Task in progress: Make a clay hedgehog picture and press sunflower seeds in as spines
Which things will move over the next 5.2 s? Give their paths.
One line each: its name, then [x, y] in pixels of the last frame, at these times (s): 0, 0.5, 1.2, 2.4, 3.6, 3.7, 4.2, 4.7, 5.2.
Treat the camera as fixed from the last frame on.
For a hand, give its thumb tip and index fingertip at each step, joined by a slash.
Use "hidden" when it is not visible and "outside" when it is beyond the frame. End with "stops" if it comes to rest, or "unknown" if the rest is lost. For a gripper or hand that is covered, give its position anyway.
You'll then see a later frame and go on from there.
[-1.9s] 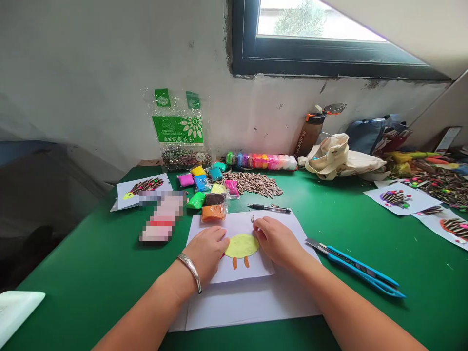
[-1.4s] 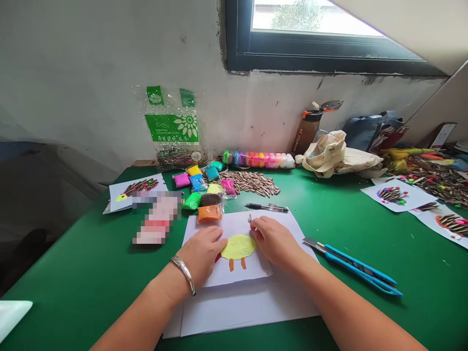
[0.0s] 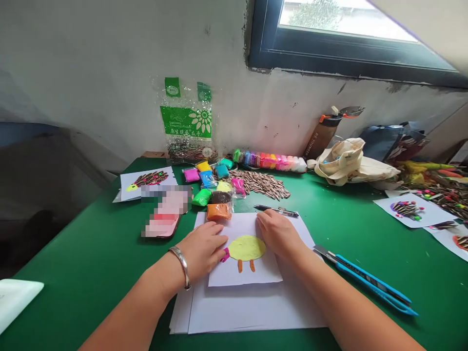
striped sunflower seed: [256, 224] [251, 228] [259, 225] [244, 235] [238, 241] stops
left hand: [226, 248]/[226, 249] [229, 283]/[235, 240] [232, 283]/[238, 235] [234, 261]/[237, 251] [234, 261]/[238, 252] [234, 262]/[239, 252] [234, 261]/[237, 254] [235, 259]/[238, 252] [234, 261]/[239, 251]
right hand: [263, 220]/[261, 227] [259, 225]/[255, 229] [263, 221]/[260, 224] [249, 232]/[246, 239] [245, 236]/[245, 245] [245, 236]/[245, 245] [249, 233]/[247, 239] [247, 239]/[251, 251] [254, 228]/[251, 234]

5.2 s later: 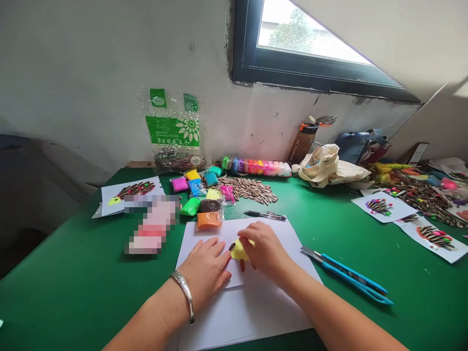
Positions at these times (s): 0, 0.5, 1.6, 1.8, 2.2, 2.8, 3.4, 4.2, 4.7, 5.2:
right hand: [245, 234]/[242, 241] [262, 199]/[258, 203] [242, 246]/[240, 256] [242, 247]/[241, 258] [240, 247]/[237, 253] [245, 251]/[244, 265] [242, 249]/[241, 254] [258, 201]/[255, 206] [257, 200]/[252, 202] [253, 243]/[250, 246]

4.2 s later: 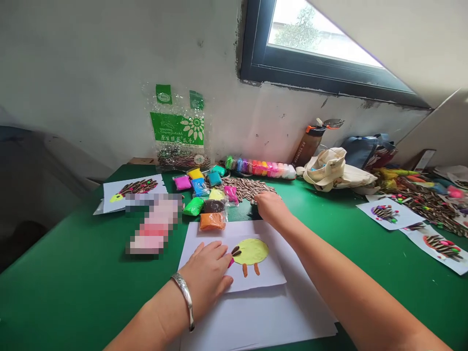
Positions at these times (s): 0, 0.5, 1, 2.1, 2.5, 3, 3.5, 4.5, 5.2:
striped sunflower seed: hidden hidden [250, 248] [238, 257] stops
right hand: [262, 203]/[258, 208] [260, 203]/[255, 205] [258, 247]/[254, 250] [245, 257]/[243, 269] [245, 257]/[240, 268] [244, 254]/[243, 268] [241, 256]/[242, 268] [247, 256]/[247, 270] [248, 253]/[247, 268]

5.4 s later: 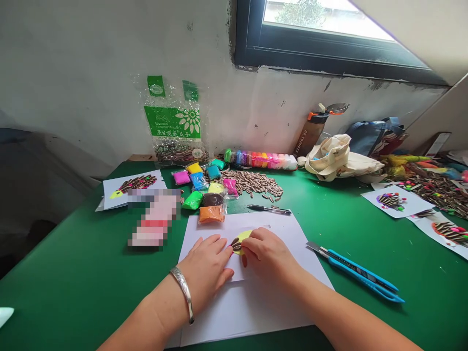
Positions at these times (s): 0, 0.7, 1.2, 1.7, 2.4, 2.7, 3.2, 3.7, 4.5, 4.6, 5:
striped sunflower seed: hidden hidden hidden hidden [246, 231] [240, 236] [238, 239] [238, 235] [241, 238] stops
left hand: [228, 270]/[233, 255] [228, 270]/[233, 255] [228, 270]/[233, 259] [225, 271]/[232, 255] [228, 268]/[233, 253] [228, 268]/[233, 253] [229, 267]/[232, 253] [230, 268]/[235, 250] [232, 269]/[239, 245] stops
right hand: [248, 247]/[246, 261] [246, 250]/[245, 263] [249, 243]/[248, 257] [254, 192]/[255, 198] [254, 228]/[248, 232] [247, 233]/[243, 240] [247, 235]/[244, 242] [245, 235]/[240, 240] [250, 235]/[250, 242] stops

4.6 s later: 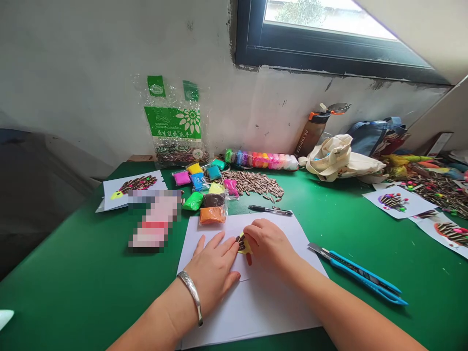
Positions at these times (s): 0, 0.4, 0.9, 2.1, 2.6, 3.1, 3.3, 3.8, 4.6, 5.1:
striped sunflower seed: hidden hidden hidden [250, 208] [244, 241] [243, 243] [243, 243] [243, 243] [243, 243] hidden
right hand: [251, 237]/[252, 243] [251, 239]/[253, 245] [249, 241]/[252, 246] [260, 207]/[253, 214] [257, 240]/[253, 254] [253, 243]/[248, 251] [254, 245]/[248, 252] [267, 211]/[260, 214] [269, 205]/[264, 208] [253, 236]/[251, 245]

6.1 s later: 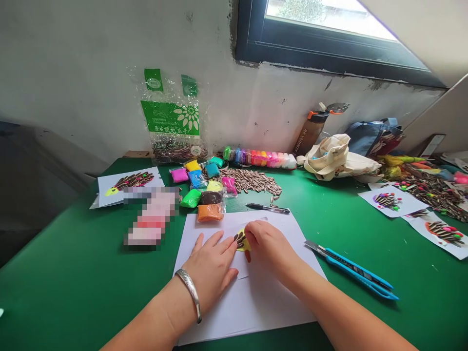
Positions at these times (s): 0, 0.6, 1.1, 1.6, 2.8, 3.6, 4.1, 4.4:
right hand: [253, 238]/[252, 245] [254, 237]/[254, 246] [252, 242]/[251, 254] [255, 238]/[253, 250] [272, 199]/[269, 203] [255, 240]/[254, 248] [251, 239]/[251, 248] [250, 242]/[251, 249]

